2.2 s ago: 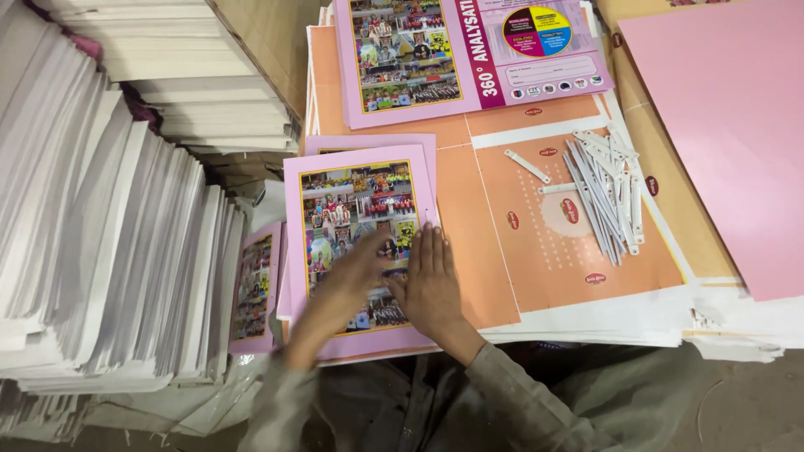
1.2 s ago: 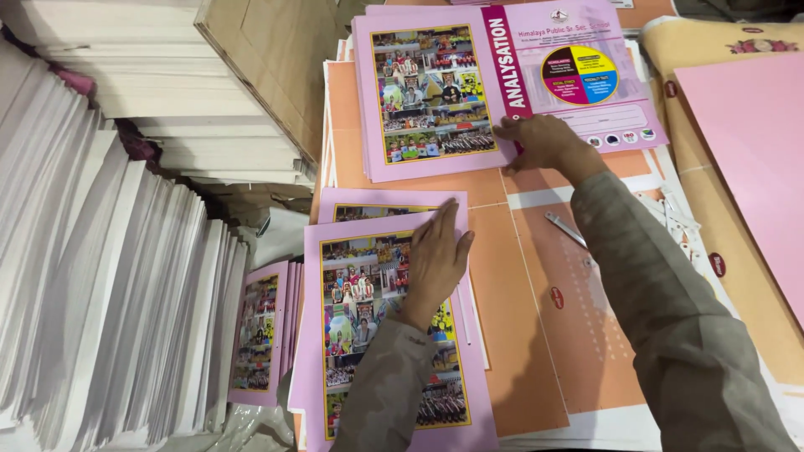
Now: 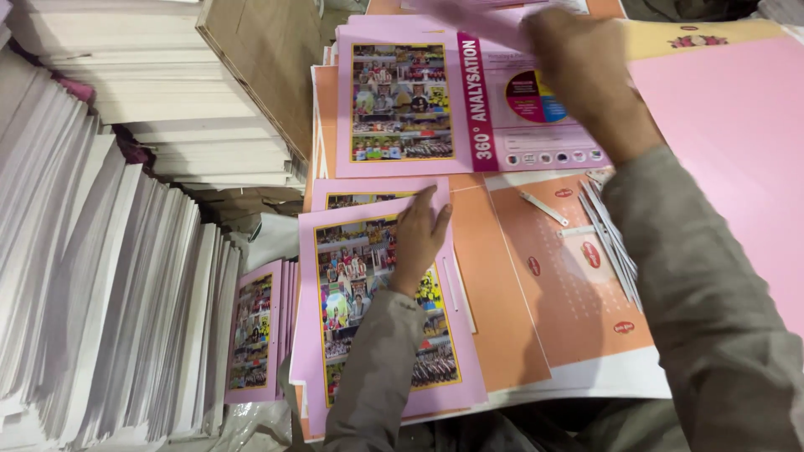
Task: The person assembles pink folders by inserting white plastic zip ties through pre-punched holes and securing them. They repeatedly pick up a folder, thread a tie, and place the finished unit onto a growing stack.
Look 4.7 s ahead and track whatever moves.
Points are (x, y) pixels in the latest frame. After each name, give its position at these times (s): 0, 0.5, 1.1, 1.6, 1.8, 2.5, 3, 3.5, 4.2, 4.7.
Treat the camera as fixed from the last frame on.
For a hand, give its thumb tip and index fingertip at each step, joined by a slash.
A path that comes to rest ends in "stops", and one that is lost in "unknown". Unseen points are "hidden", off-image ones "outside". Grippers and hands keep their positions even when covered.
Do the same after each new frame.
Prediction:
pink printed folder: (515, 25) (584, 222) (427, 311) (428, 294) (439, 303) (431, 302) (448, 306) (453, 301) (450, 287) (448, 292)
thin white plastic tie: hidden hidden hidden hidden hidden hidden (620, 231) hidden hidden (493, 265)
left hand: (448, 210)/(433, 190) (401, 287)/(384, 254) (315, 299)/(300, 270) (504, 304)/(499, 260) (497, 240)/(483, 200) (390, 277)/(340, 236) (384, 316)/(352, 269) (375, 322)/(371, 278) (388, 322)/(377, 277) (387, 318)/(377, 279)
right hand: (549, 46)/(547, 47) (637, 283)/(652, 263) (494, 386)/(454, 345) (488, 395)/(467, 364) (485, 395)/(464, 359) (585, 257)/(600, 250) (610, 231)/(614, 225) (529, 257)/(507, 243) (499, 264)/(486, 242) (513, 287)/(503, 269)

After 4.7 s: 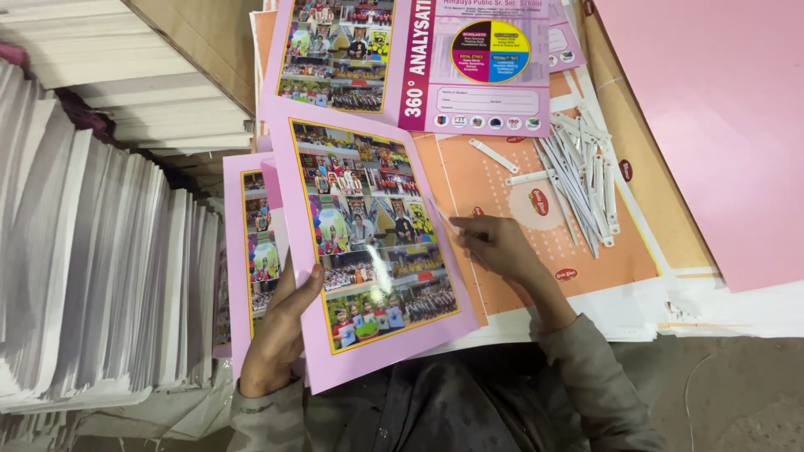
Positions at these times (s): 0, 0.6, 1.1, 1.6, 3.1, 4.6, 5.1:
pink printed folder: (373, 239) (365, 237) (360, 241) (357, 246) (340, 238) (357, 229) (385, 228)
thin white plastic tie: (443, 218) (456, 240) (467, 259) (454, 239) (439, 239) (436, 251) hidden
left hand: (319, 266)/(317, 232) (316, 279)/(314, 238) (306, 281)/(308, 248) (296, 285)/(298, 250) (286, 275)/(293, 241) (317, 264)/(316, 225) (357, 255)/(358, 210)
right hand: (463, 239)/(455, 223) (469, 215)/(449, 208) (460, 244)/(444, 212) (452, 243)/(445, 224) (432, 249)/(429, 229) (440, 250)/(434, 250) (447, 227)/(446, 208)

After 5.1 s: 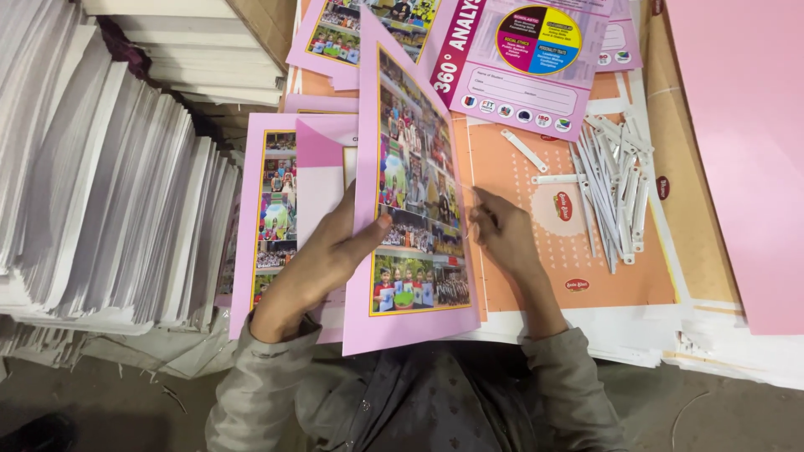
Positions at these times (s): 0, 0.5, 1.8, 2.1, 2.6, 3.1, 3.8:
pink printed folder: (412, 201) (449, 231) (456, 224) (459, 224) (452, 239) (434, 243) (430, 246)
thin white plastic tie: hidden hidden (457, 170) (462, 184) (455, 209) (439, 230) (438, 239)
flat white plastic fastener bar: hidden hidden hidden hidden hidden (636, 137) (455, 223)
left hand: (381, 225)/(386, 179) (464, 257)/(422, 183) (459, 178)/(455, 152) (461, 181)/(456, 160) (449, 190)/(444, 179) (440, 203)/(431, 197) (441, 203)/(431, 198)
right hand: (471, 211)/(473, 191) (545, 216)/(549, 205) (476, 255)/(475, 247) (473, 242)/(479, 238) (500, 238)/(496, 221) (631, 143)/(641, 140) (463, 227)/(464, 228)

